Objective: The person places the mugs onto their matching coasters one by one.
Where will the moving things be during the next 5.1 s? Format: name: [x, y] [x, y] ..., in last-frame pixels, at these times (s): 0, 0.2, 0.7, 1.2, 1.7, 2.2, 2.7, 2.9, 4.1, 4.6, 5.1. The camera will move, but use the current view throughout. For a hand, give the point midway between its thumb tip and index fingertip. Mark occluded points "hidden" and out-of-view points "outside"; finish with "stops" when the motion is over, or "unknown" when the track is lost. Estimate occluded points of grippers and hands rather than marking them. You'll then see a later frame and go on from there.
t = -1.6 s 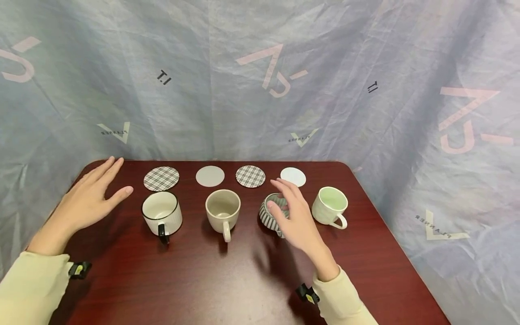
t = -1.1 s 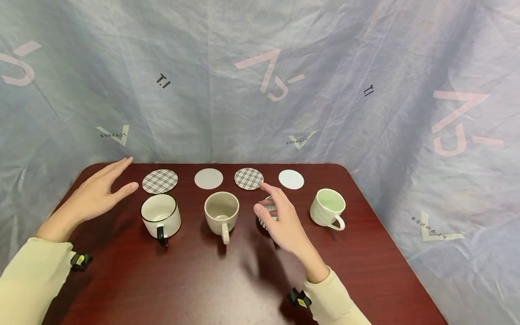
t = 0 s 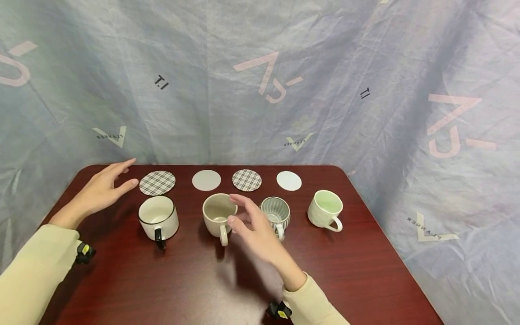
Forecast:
left hand: [136, 170] [137, 170] [138, 170] [138, 171] [136, 175] [138, 177] [142, 180] stops
right hand: [228, 208] [223, 210] [212, 217] [197, 226] [188, 230] [186, 232] [184, 233] [183, 233] [178, 235] [172, 233] [166, 233]

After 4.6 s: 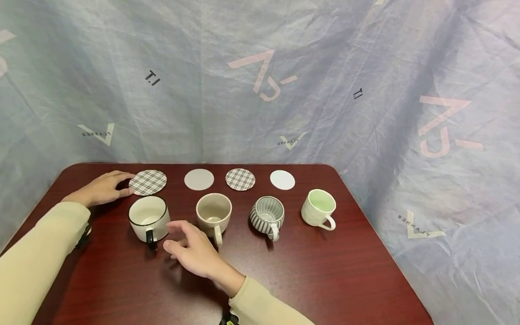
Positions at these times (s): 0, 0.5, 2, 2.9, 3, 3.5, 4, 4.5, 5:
right hand: [165, 235] [158, 235] [144, 242] [141, 246] [141, 246] [140, 245] [141, 246] [143, 245] [144, 242]

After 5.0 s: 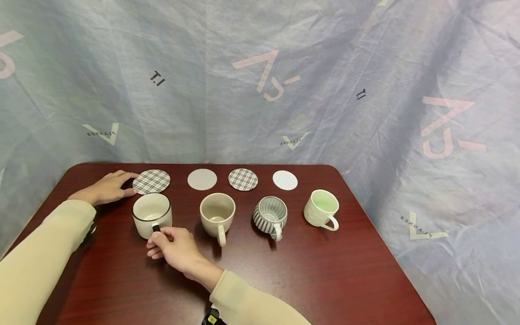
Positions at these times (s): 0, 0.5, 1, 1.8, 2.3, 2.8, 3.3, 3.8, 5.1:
white mug with black rim and handle: [153, 216] [155, 209] [154, 199] [152, 188] [151, 185] [151, 182] [152, 177] [151, 173] [151, 168]
right hand: [149, 241] [150, 232] [147, 222] [144, 209] [142, 205] [142, 199] [142, 194] [140, 189] [142, 183]

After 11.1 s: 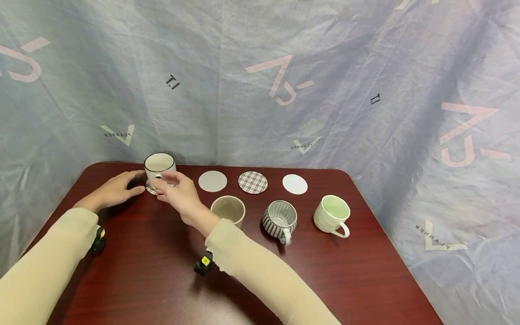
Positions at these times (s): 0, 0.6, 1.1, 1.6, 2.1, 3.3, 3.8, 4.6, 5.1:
left hand: [144, 180] [141, 174] [146, 169] [156, 167] [170, 169] [195, 171] [200, 174] [203, 176] [204, 178]
right hand: [155, 178] [174, 173] [199, 178] [219, 185] [234, 191] [249, 200] [253, 200] [254, 205] [252, 212]

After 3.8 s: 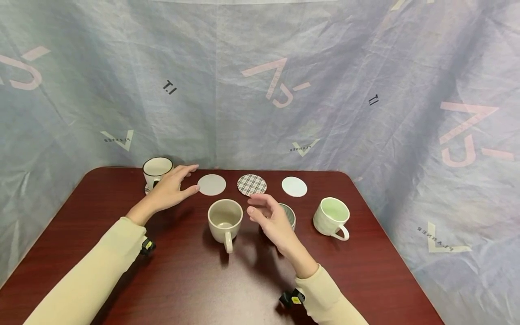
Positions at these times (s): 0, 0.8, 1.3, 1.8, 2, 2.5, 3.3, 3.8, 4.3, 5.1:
right hand: [249, 203] [251, 207] [248, 215] [247, 219] [247, 220] [246, 222] [243, 226] [242, 234] [235, 242] [230, 248]

